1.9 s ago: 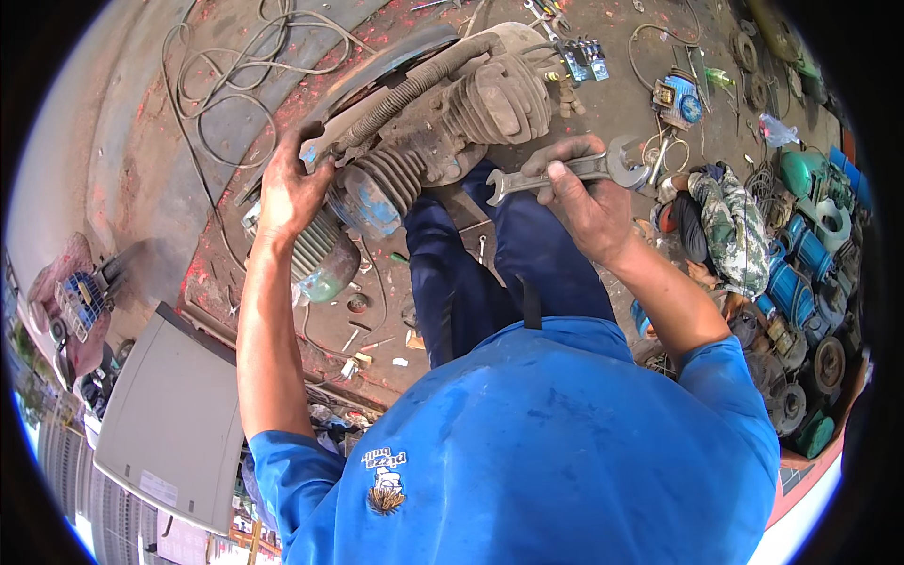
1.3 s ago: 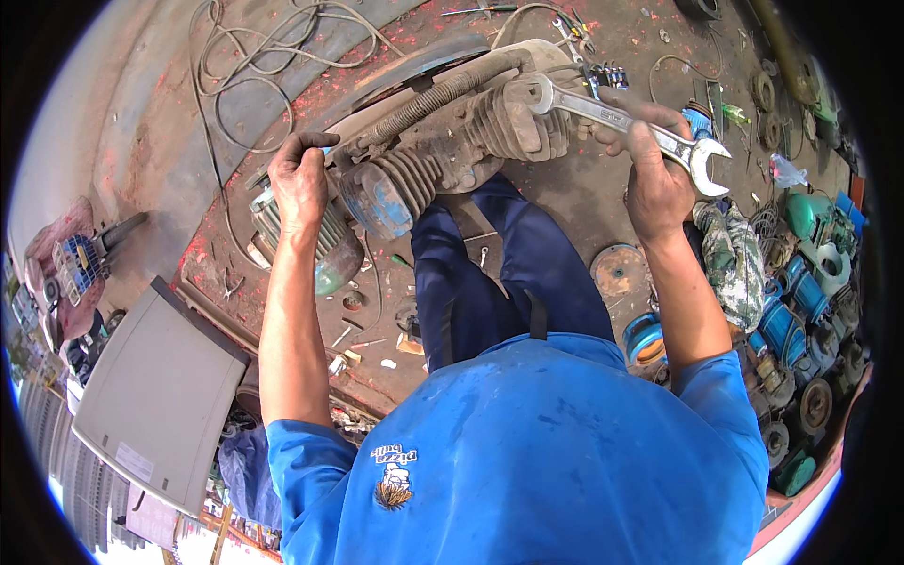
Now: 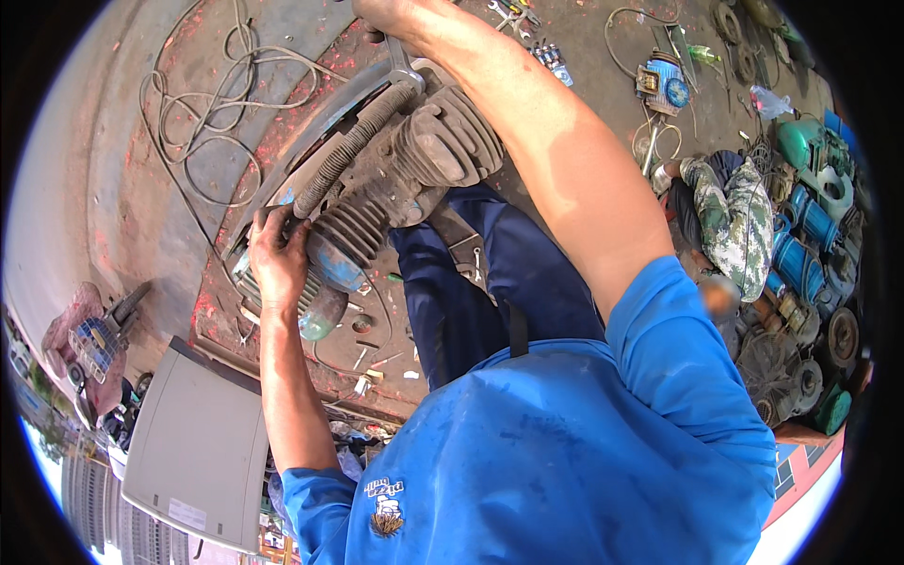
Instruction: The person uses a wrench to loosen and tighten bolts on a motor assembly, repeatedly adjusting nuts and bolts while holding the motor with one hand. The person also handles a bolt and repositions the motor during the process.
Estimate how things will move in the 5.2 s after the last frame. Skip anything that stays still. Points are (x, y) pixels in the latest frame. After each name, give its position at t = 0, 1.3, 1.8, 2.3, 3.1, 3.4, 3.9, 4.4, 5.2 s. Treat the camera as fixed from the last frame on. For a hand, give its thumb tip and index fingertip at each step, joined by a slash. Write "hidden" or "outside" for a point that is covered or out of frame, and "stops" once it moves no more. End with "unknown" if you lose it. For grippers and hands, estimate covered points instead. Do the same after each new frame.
large silver open-ended wrench: (395, 47) (422, 73) (403, 81) (396, 69) (413, 37) (383, 33) (524, 86) (380, 38) (476, 54)
left hand: (300, 223)/(291, 206) (307, 222)/(292, 197) (314, 227)/(296, 195) (289, 224)/(280, 187) (353, 173)/(334, 143) (352, 170)/(332, 141) (355, 173)/(336, 140) (340, 192)/(317, 162) (330, 201)/(307, 177)
right hand: outside/(323, 9) (423, 91)/(399, 58) (424, 93)/(396, 74) (406, 73)/(390, 62) (416, 8)/(416, 7) (311, 13)/(317, 11) (487, 79)/(502, 59) (357, 16)/(360, 12) (433, 53)/(432, 44)

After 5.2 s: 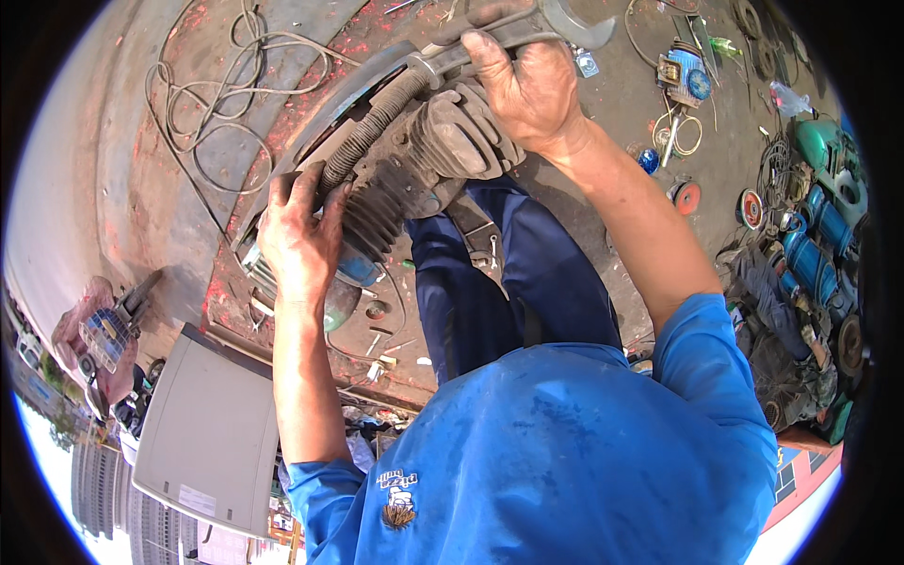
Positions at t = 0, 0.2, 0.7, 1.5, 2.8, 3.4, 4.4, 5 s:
large silver open-ended wrench: (506, 37) (394, 17) (543, 49) outside (497, 4) (373, 43) (449, 1) outside
left hand: (342, 192)/(318, 166) (346, 184)/(320, 159) (343, 186)/(314, 163) (335, 184)/(309, 163) (336, 179)/(311, 160) (339, 175)/(316, 155) (338, 183)/(313, 161) (333, 175)/(310, 159)
right hand: (458, 33)/(456, 24) (353, 4)/outside (499, 47)/(506, 26) outside outside (345, 17)/(348, 29) outside outside

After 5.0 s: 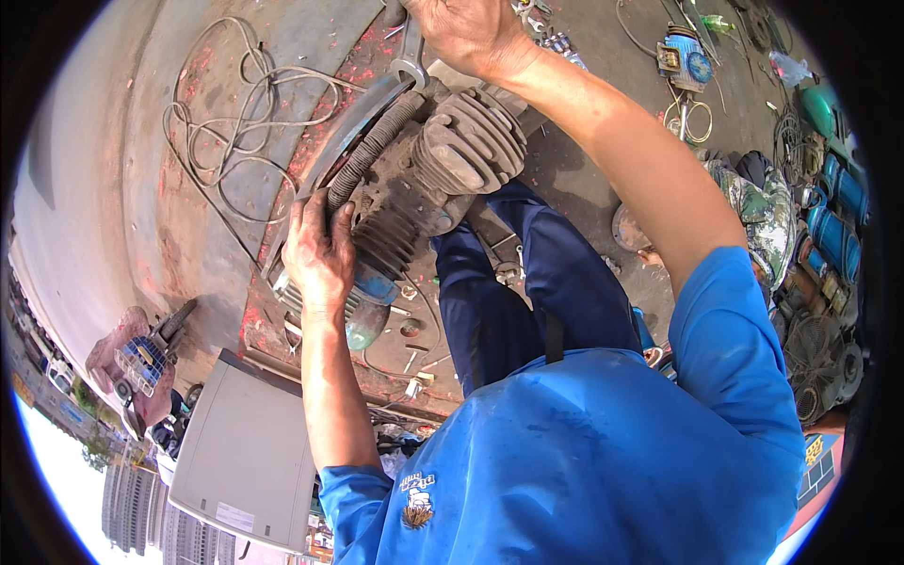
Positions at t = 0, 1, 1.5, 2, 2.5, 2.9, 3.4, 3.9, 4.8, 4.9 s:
large silver open-ended wrench: (412, 31) (377, 72) (497, 39) (525, 68) (393, 240) (501, 328) (458, 355) (578, 404) (493, 456) (470, 443)
thin L-shaped hex key: hidden hidden hidden hidden hidden (414, 345) (430, 366) (538, 414) (449, 408) (440, 407)
left hand: (345, 205)/(322, 193) (345, 208)/(320, 192) (355, 211)/(326, 194) (363, 205)/(331, 190) (314, 299)/(316, 287) (400, 327)/(395, 305) (417, 356)/(415, 330) (539, 428)/(536, 402) (475, 455)/(493, 439) (446, 441)/(463, 428)
right hand: outside (317, 51)/(327, 52) (468, 30)/(476, 15) (488, 59)/(485, 49) (403, 261)/(400, 243) (476, 323)/(480, 317) (449, 382)/(451, 369) (569, 424)/(562, 412) (490, 459)/(502, 453) (461, 445)/(473, 442)

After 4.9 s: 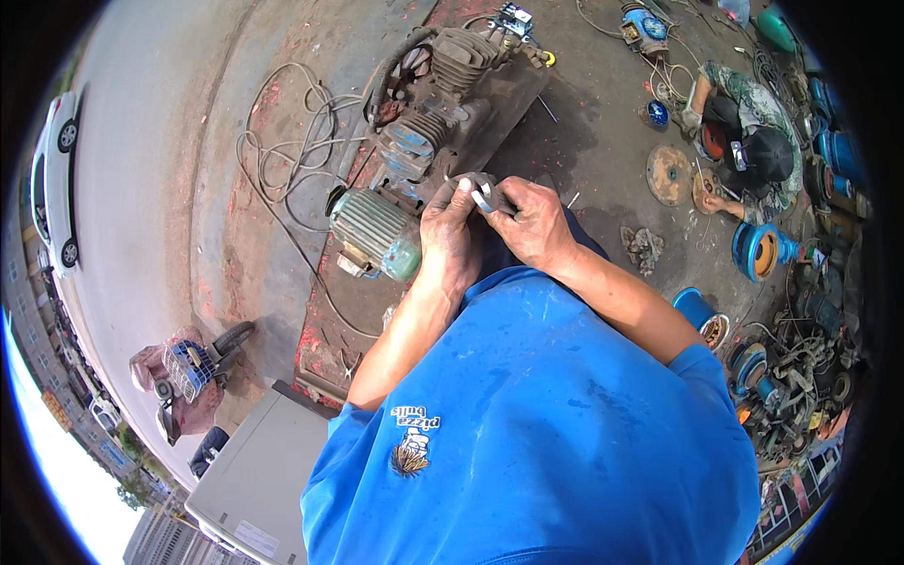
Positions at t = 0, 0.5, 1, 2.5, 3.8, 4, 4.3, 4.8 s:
large silver open-ended wrench: (494, 205) (447, 199) (481, 178) (464, 213) (425, 191) (450, 181) (455, 180) (467, 172)
thin L-shaped hex key: (467, 207) (432, 226) (381, 184) (389, 166) (399, 165) (396, 165) (399, 166) (403, 167)
left hand: (463, 178)/(480, 175) (435, 236)/(434, 227) (386, 190)/(381, 187) (390, 176)/(384, 168) (399, 176)/(399, 186) (396, 174)/(397, 183) (402, 172)/(411, 186) (425, 173)/(417, 179)
right hand: (486, 210)/(498, 204) (433, 226)/(442, 224) (474, 200)/(478, 197) (458, 223)/(462, 220) (432, 210)/(437, 209) (458, 204)/(462, 204) (463, 202)/(466, 200) (475, 195)/(477, 195)

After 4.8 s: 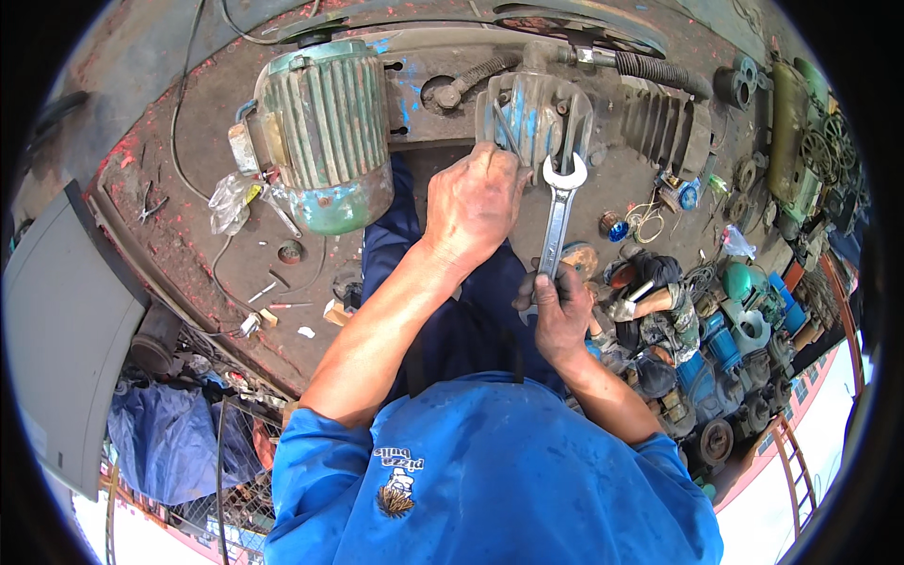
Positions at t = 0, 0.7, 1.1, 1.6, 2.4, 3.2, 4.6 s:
large silver open-ended wrench: (555, 234) (561, 249) (569, 242) (577, 236) (572, 242) (578, 240) (623, 116)
thin L-shaped hex key: (506, 131) hidden hidden (492, 131) (541, 114) (475, 122) hidden
left hand: (522, 180)/(504, 171) (554, 82)/(545, 41) (476, 50)/(465, 51) (487, 156)/(470, 161) (553, 165)/(547, 144) (449, 143)/(443, 135) (480, 98)/(479, 105)
right hand: (539, 274)/(533, 266) (543, 286)/(538, 279) (547, 276)/(542, 276) (551, 268)/(548, 264) (546, 265)/(542, 259) (548, 266)/(544, 260) (570, 132)/(589, 116)

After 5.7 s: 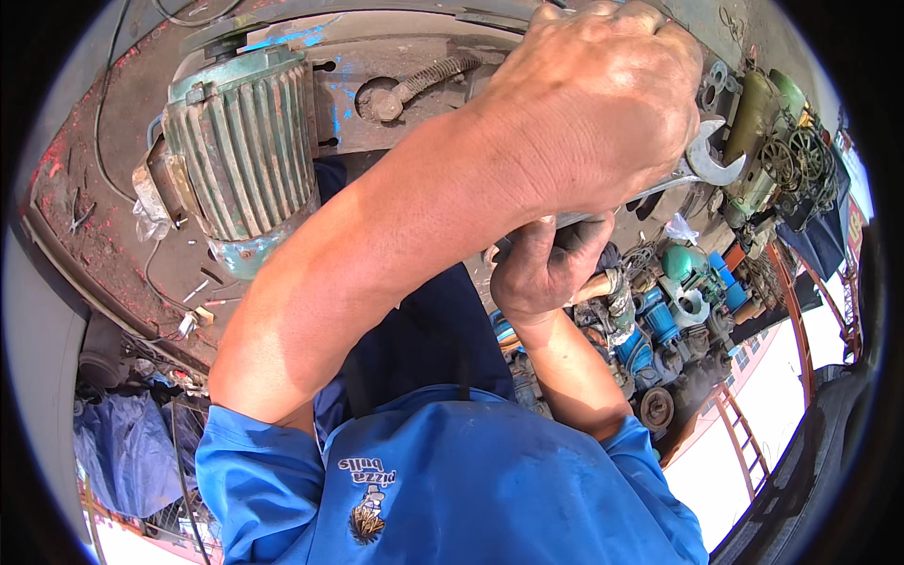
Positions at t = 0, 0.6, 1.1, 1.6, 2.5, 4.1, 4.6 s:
large silver open-ended wrench: (636, 192) (610, 203) (597, 210) (606, 206) (478, 256) (550, 284) (583, 308)
thin L-shaped hex key: hidden (359, 194) (368, 210) (434, 160) (435, 147) hidden hidden
left hand: (669, 110)/(652, 83) (334, 199)/(343, 181) (344, 207)/(353, 201) (406, 168)/(414, 156) (410, 156)/(409, 152) (432, 152)/(397, 169) (440, 142)/(400, 158)
right hand: (528, 209)/(566, 176) (562, 204)/(589, 164) (568, 201)/(594, 162) (555, 206)/(585, 166) (453, 308)/(466, 285) (527, 337)/(526, 321) (555, 359)/(556, 343)

